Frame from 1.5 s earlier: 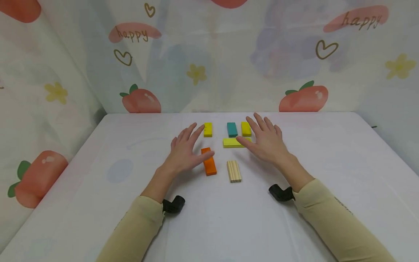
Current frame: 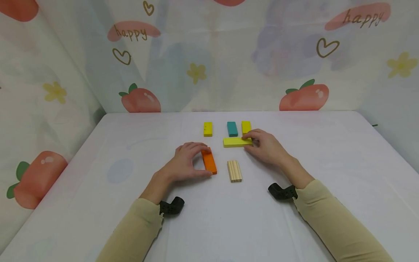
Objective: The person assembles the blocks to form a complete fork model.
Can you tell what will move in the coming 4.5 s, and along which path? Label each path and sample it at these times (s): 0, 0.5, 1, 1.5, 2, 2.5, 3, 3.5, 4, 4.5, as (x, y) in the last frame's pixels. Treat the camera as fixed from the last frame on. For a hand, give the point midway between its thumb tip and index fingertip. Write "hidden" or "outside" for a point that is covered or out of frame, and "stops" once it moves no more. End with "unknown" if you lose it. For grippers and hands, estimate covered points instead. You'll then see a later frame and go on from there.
orange block: (209, 161) (209, 161) (210, 160) (214, 159) (219, 159) (224, 158) stops
long yellow block: (238, 142) (237, 142) (237, 141) (235, 139) (230, 139) (228, 139) (226, 140) (226, 139) (226, 139) hidden
left hand: (218, 162) (218, 163) (219, 162) (223, 162) (228, 161) (232, 161) stops
right hand: (251, 144) (253, 142) (253, 142) (251, 141) (246, 140) (244, 140) stops

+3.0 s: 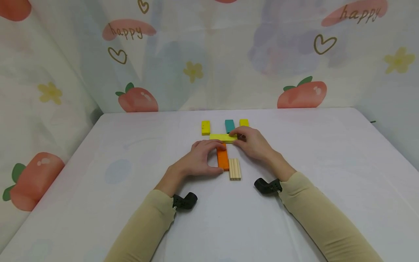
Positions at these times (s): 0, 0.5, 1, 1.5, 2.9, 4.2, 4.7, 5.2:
left hand: (231, 159) (231, 160) (231, 163) (231, 162) (232, 161) (232, 161) (226, 151) (226, 145)

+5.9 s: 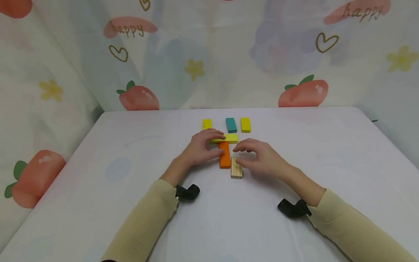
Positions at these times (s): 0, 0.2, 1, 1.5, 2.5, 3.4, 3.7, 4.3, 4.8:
striped natural wood block: (236, 167) (236, 167) (237, 167) (237, 164) (232, 173) (229, 181) (228, 181) (227, 180) (227, 178)
right hand: (243, 157) (243, 163) (243, 170) (244, 168) (239, 176) (237, 186) stops

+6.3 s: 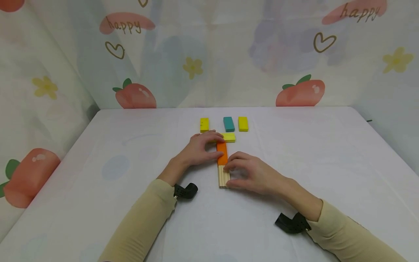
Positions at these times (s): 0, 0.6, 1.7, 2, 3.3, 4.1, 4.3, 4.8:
right hand: (233, 178) (241, 157) (247, 134) (249, 129) (248, 125) (250, 126) (250, 126) (245, 126)

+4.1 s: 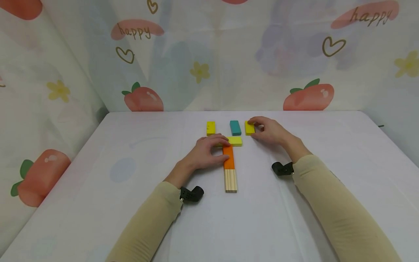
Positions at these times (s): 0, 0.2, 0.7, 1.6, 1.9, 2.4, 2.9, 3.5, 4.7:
short yellow block: (249, 128) (250, 128) (244, 129) (240, 130) stops
right hand: (257, 129) (257, 129) (252, 130) (248, 131) (248, 132) (248, 132) (248, 132) (253, 131) (238, 126)

